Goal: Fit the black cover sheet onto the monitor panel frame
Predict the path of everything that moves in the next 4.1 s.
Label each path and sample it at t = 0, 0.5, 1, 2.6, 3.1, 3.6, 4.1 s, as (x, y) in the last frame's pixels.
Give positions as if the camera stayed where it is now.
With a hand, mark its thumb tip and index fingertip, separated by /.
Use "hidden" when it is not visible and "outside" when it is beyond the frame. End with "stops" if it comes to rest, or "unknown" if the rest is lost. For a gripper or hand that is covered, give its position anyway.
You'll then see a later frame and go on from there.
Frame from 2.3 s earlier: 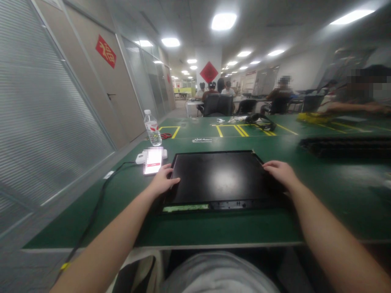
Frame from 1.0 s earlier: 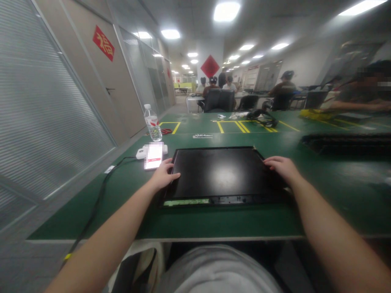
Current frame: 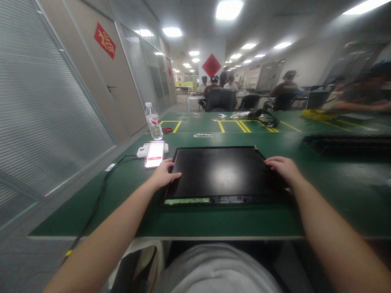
left hand: (181, 174)/(177, 168) (181, 174)/(177, 168) (181, 174)/(178, 163) (174, 164)/(174, 159) (174, 165)/(171, 158) (178, 162)/(173, 156) (181, 169)/(180, 160)

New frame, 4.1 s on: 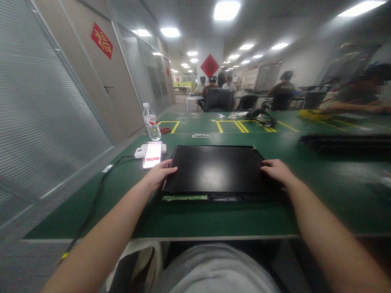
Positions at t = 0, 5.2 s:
black cover sheet: (219, 168) (284, 150)
left hand: (179, 170)/(178, 161) (179, 175)/(183, 171)
right hand: (261, 168)/(260, 164) (296, 162)/(306, 161)

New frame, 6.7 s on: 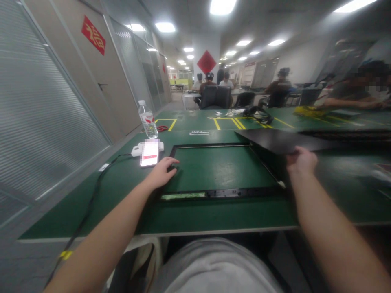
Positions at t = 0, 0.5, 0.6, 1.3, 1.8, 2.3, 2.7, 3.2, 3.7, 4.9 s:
black cover sheet: (283, 142) (243, 141) (236, 141) (206, 154) (211, 156) (213, 159) (215, 160) stops
left hand: (177, 170)/(179, 165) (163, 152)/(167, 151) (160, 151)/(168, 151) (154, 151)/(157, 146) (163, 155)/(165, 149) (170, 159)/(172, 154) (171, 161)/(173, 156) (172, 162)/(173, 157) stops

